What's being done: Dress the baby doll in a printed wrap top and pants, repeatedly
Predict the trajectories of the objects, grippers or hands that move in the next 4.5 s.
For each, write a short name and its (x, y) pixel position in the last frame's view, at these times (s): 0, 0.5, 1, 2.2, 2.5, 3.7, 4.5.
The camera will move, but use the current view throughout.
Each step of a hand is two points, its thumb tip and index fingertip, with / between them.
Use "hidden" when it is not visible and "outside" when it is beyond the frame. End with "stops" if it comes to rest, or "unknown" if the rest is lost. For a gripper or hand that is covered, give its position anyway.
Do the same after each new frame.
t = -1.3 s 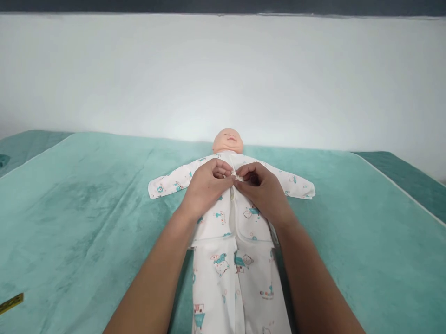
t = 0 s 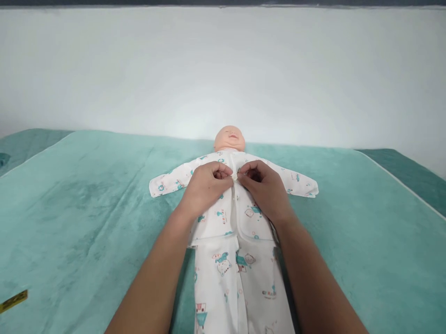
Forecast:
left hand: (230, 182)/(233, 178) (226, 174)/(234, 174) (237, 196)/(234, 200) (239, 196)/(238, 199) (240, 196)/(233, 199) (230, 200)/(238, 192) (231, 205)/(239, 193)
right hand: (241, 178)/(241, 175) (240, 175)/(241, 174) (246, 210)/(250, 215) (244, 194)/(246, 211) (244, 199)/(245, 208) (243, 204)/(246, 198) (239, 197)/(245, 198)

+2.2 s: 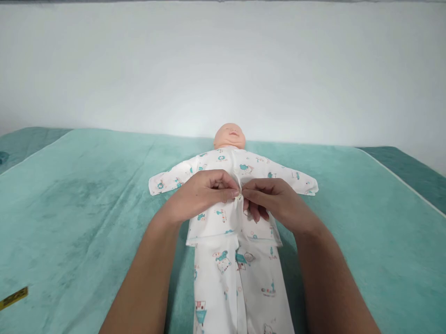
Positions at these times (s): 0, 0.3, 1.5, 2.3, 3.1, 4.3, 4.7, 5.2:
white printed baby top: (234, 186) (236, 185) (237, 185) (235, 185) (236, 186) (227, 206) (225, 212) (232, 195)
left hand: (238, 193)/(237, 196) (239, 193)/(232, 197) (230, 198)/(237, 190) (230, 203)/(238, 191) (231, 182)/(233, 183) (185, 250)/(188, 248) (179, 239)/(183, 242) (163, 193)/(158, 182)
right hand: (243, 192)/(245, 209) (243, 196)/(244, 205) (242, 202)/(245, 196) (238, 194)/(244, 195) (245, 189)/(246, 189) (242, 247)/(233, 246) (255, 265)/(242, 255) (302, 193)/(313, 184)

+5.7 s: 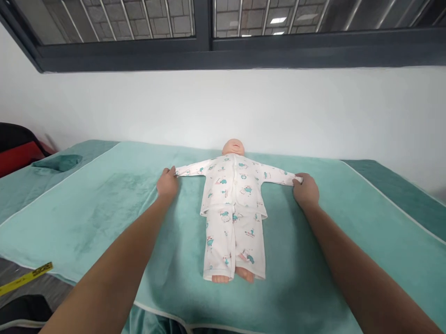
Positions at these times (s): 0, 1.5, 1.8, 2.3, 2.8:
white printed baby pants: (234, 244) (234, 244) (234, 238) (236, 235) (237, 235)
left hand: (175, 177)/(177, 172) (198, 251)/(198, 235) (225, 278)/(225, 259) (210, 275)/(216, 265) (249, 287)/(251, 267)
right hand: (296, 181)/(296, 176) (258, 271)/(260, 252) (242, 275)/(250, 260) (273, 283)/(274, 274) (270, 281)/(265, 271)

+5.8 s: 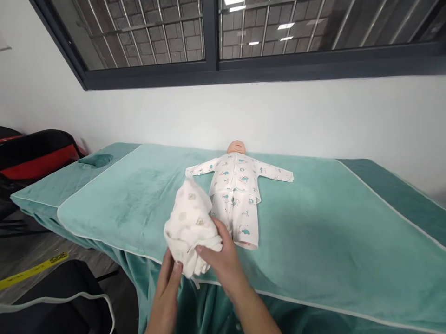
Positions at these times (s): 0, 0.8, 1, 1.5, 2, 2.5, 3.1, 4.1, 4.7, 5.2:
crumpled cream garment with green print: (191, 228) (311, 208) stops
left hand: (178, 259)/(176, 244) (206, 200)/(210, 197) (223, 167)/(228, 163) (227, 158)/(236, 154) (232, 166)/(237, 162) (230, 165)/(238, 162) (230, 166)/(238, 164) (235, 171)/(237, 173) (236, 172)/(237, 176) (235, 171)/(233, 168)
right hand: (197, 250)/(206, 221) (317, 217)/(328, 206) (254, 185)/(254, 173) (236, 155)/(240, 160) (244, 156)/(245, 160) (239, 164)/(240, 168) (240, 163)/(241, 166) (240, 176)/(247, 176) (239, 169)/(242, 172) (252, 163)/(255, 166)

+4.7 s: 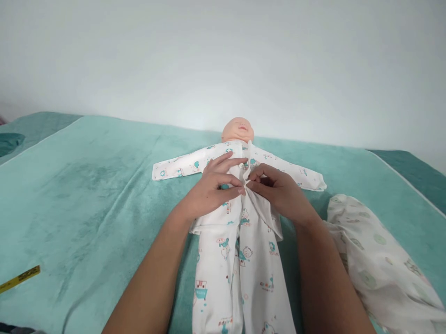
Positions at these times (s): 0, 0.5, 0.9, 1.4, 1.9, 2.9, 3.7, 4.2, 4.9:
white printed baby top: (240, 186) (244, 181) (241, 177) (244, 183) (234, 183) (217, 192) (204, 191) (245, 184) (282, 196)
baby doll: (239, 199) (239, 199) (239, 199) (239, 199) (235, 186) (254, 192) (243, 190) (248, 191) (236, 192)
left hand: (243, 188)/(244, 196) (239, 182)/(236, 180) (198, 167)/(196, 164) (174, 173)/(179, 164) (193, 159)/(198, 153) (184, 168)/(192, 161) (182, 171)/(185, 158) (223, 161)/(228, 148) (269, 172)/(267, 160)
right hand: (249, 183)/(252, 186) (273, 170)/(278, 175) (301, 192)/(304, 197) (323, 206)/(326, 208) (205, 160)/(203, 156) (223, 154)/(226, 150) (271, 165)/(263, 155) (288, 170)/(287, 160) (297, 170)/(296, 162)

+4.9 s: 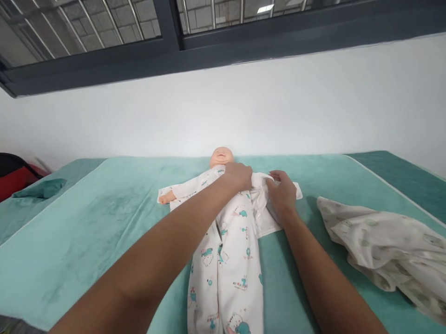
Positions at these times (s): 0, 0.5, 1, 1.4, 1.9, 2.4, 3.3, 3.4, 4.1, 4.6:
white printed baby top: (261, 204) (251, 203) (255, 209) stops
white printed baby pants: (226, 258) (226, 258) (226, 258) (218, 251) (221, 254) (224, 265) (219, 289) (217, 291) (215, 302) outside
baby doll: (224, 206) (206, 204) (214, 206) (216, 202) stops
left hand: (247, 185)/(246, 176) (222, 172)/(225, 167) (240, 180)/(238, 174) (203, 190)/(194, 181) (211, 188)/(206, 186) (201, 204)/(199, 207) (199, 268)/(190, 251) (195, 264)/(183, 260) outside/(209, 286) outside/(200, 332)
right hand: (270, 181)/(270, 175) (275, 183)/(273, 178) (269, 177)/(269, 172) (231, 193)/(227, 182) (229, 192)/(234, 186) (235, 200)/(244, 205) (232, 263)/(233, 245) (232, 258)/(235, 250) outside/(233, 277) outside

